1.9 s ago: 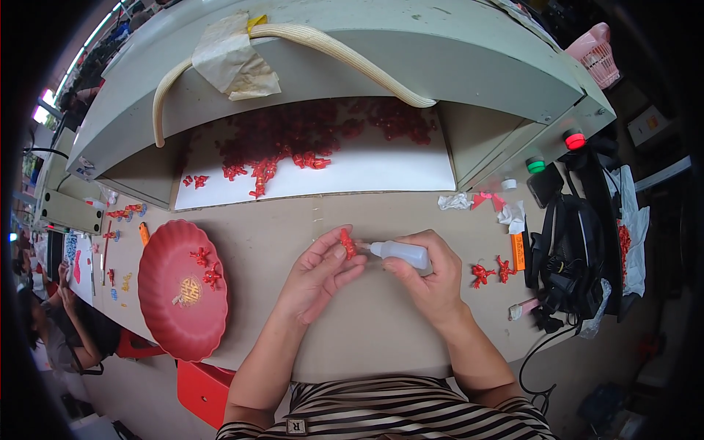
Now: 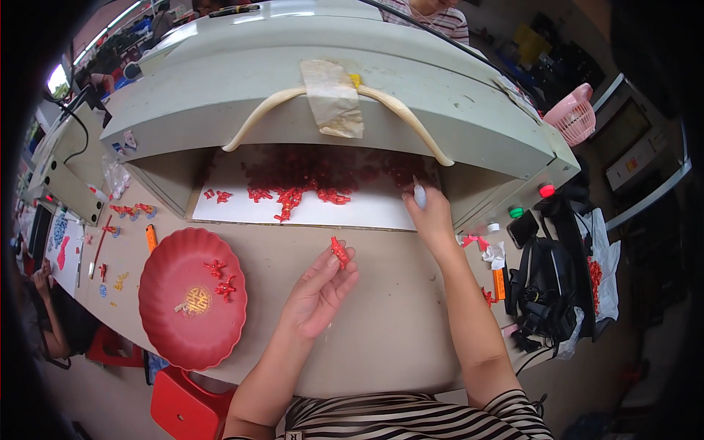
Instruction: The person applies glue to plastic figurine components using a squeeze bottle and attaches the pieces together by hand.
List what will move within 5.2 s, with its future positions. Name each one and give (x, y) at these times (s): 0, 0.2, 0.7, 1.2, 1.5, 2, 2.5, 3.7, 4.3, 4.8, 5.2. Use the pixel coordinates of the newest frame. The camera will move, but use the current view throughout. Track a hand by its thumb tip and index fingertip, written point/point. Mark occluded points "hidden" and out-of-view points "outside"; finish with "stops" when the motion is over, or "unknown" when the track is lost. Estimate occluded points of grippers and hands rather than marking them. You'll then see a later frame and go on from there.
translucent glue squeeze bottle: (419, 195) (384, 189) (271, 181) (290, 181) (383, 228) (419, 269) (413, 277) (411, 291) (407, 292) (410, 290) (410, 284)
red plastic figurine body: (340, 252) (337, 251) (365, 282) (372, 271) (350, 258) (367, 272) stops
small red figurine limb: hidden hidden hidden hidden (354, 227) (384, 268) (385, 267) (381, 277) stops
left hand: (331, 262)/(341, 246) (328, 261)/(338, 245) (351, 289)/(371, 269) (356, 280)/(378, 260) (346, 269)/(357, 250) (364, 280)/(369, 267) stops
right hand: (407, 198)/(415, 191) (373, 192)/(377, 185) (272, 191)/(274, 179) (285, 193)/(286, 180) (364, 223)/(362, 220) (396, 269)/(395, 266) (390, 275)/(393, 267) (388, 286)/(390, 275) (386, 285)/(390, 273) (388, 288)/(390, 277) (386, 283)/(386, 273)

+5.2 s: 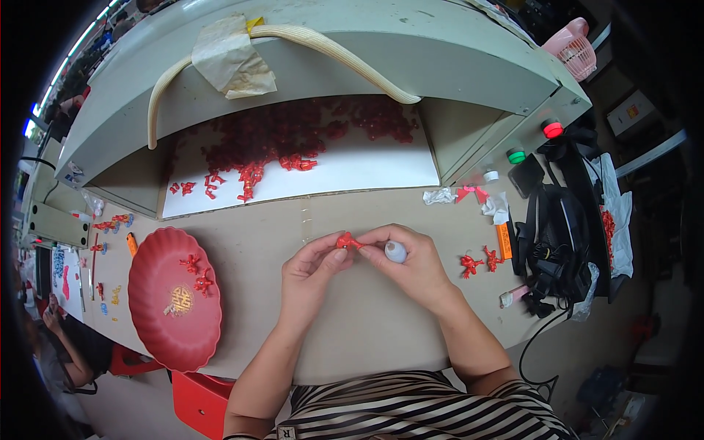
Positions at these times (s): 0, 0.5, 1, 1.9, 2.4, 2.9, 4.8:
translucent glue squeeze bottle: (396, 252) (394, 253) (397, 255) (405, 237) (411, 245) (396, 250) (394, 254)
red plastic figurine body: (347, 241) (344, 241) (347, 246) (362, 232) (368, 238) (350, 242) (346, 246)
left hand: (342, 253)/(345, 237) (341, 253)/(342, 240) (345, 258)/(345, 246) (359, 245)/(363, 233) (362, 248)/(366, 238) (345, 257)/(346, 244) (343, 259)/(343, 249)
right hand: (368, 254)/(367, 242) (367, 253)/(364, 243) (370, 256)/(366, 247) (381, 239)/(379, 231) (386, 245)/(386, 240) (370, 254)/(367, 245) (368, 257)/(365, 247)

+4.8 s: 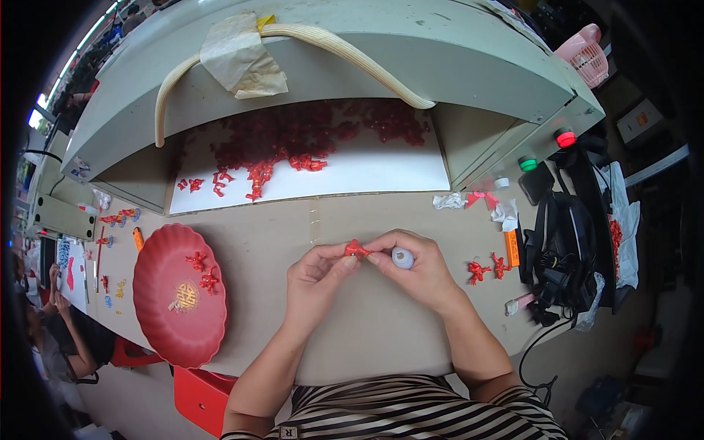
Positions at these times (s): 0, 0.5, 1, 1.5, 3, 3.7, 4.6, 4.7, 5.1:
translucent glue squeeze bottle: (403, 258) (402, 258) (402, 257) (402, 256) (404, 243) (400, 248) (400, 251) (402, 250) (416, 246)
red plastic figurine body: (354, 249) (354, 248) (354, 247) (355, 246) (351, 244) (351, 254) (353, 254) (355, 253) (369, 248)
small red figurine limb: (365, 253) (365, 253) (366, 252) (366, 250) (360, 234) (360, 257) hidden hidden hidden
left hand: (351, 262)/(352, 251) (351, 262)/(352, 250) (351, 261)/(352, 251) (351, 258)/(352, 247) (334, 251)/(349, 246) (341, 251)/(352, 244) (348, 259)/(352, 246) (350, 258)/(354, 245) (360, 253)/(367, 240)

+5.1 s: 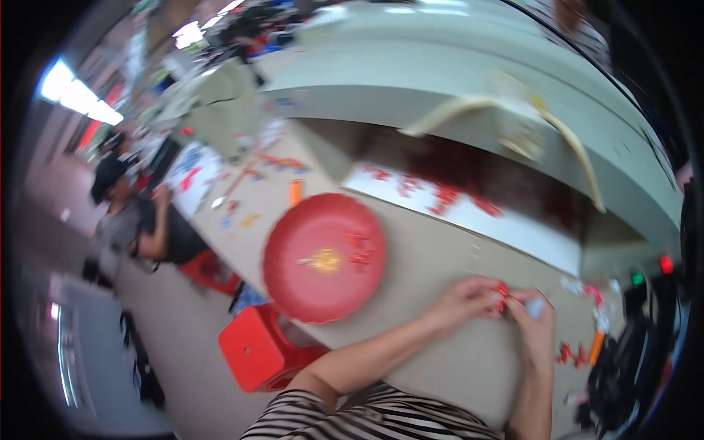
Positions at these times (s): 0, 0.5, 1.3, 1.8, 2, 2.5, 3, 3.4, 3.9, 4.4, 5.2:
translucent glue squeeze bottle: (536, 308) (533, 305) (525, 306) (527, 303) (532, 300) (533, 305) (539, 290) (548, 296) (532, 305) stops
red plastic figurine body: (502, 295) (500, 292) (492, 292) (493, 291) (498, 292) (489, 280) (486, 279) (482, 282) stops
left hand: (494, 296)/(500, 288) (496, 294)/(504, 287) (488, 296)/(494, 287) (488, 293)/(494, 285) (488, 293)/(493, 271) (487, 293)/(490, 278) (485, 287)/(487, 275) (486, 291)/(485, 278) (484, 292)/(484, 280) unknown
right hand: (511, 303)/(510, 300) (512, 299)/(513, 296) (505, 304)/(505, 298) (506, 302)/(505, 297) (511, 299)/(509, 293) (531, 288)/(519, 285) (524, 298)/(532, 285) (542, 299)/(547, 293) (519, 307)/(534, 299) unknown

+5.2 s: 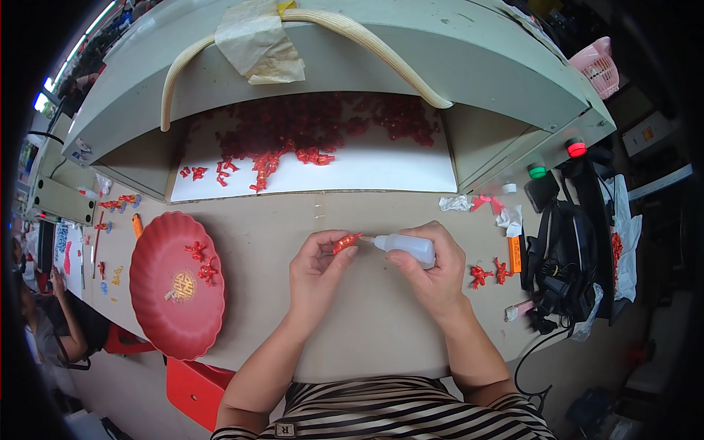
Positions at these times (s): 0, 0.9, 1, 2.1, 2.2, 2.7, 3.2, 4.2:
translucent glue squeeze bottle: (407, 247) (406, 249) (406, 249) (406, 249) (406, 249) (403, 249) (422, 215) (401, 145)
red plastic figurine body: (345, 242) (345, 243) (345, 243) (346, 242) (345, 242) (346, 242) (338, 237) (332, 226)
left hand: (352, 251)/(346, 236) (353, 251)/(347, 237) (353, 251)/(347, 236) (352, 250)/(346, 236) (353, 251)/(345, 235) (352, 252)/(346, 237) (345, 247)/(340, 231) (334, 238)/(336, 222)

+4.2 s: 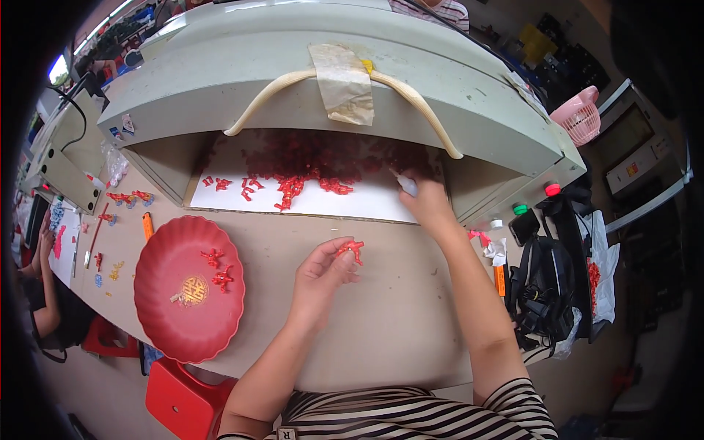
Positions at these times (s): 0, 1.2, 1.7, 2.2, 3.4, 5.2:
translucent glue squeeze bottle: (407, 184) (425, 266) (432, 264) (431, 272) (424, 282) hidden
red plastic figurine body: (350, 247) (368, 270) (371, 274) stops
small red figurine limb: (357, 258) (373, 283) (376, 287) (377, 290) (375, 293) (372, 294)
small red figurine limb: hidden (398, 260) (402, 259) (396, 268) (390, 275) hidden
left hand: (351, 257)/(352, 244) (367, 277)/(372, 262) (371, 282)/(375, 265) (373, 285)/(377, 270) stops
right hand: (406, 192)/(406, 176) (410, 265)/(406, 262) (411, 266)/(407, 258) (407, 271)/(404, 265) (401, 281)/(400, 270) unknown

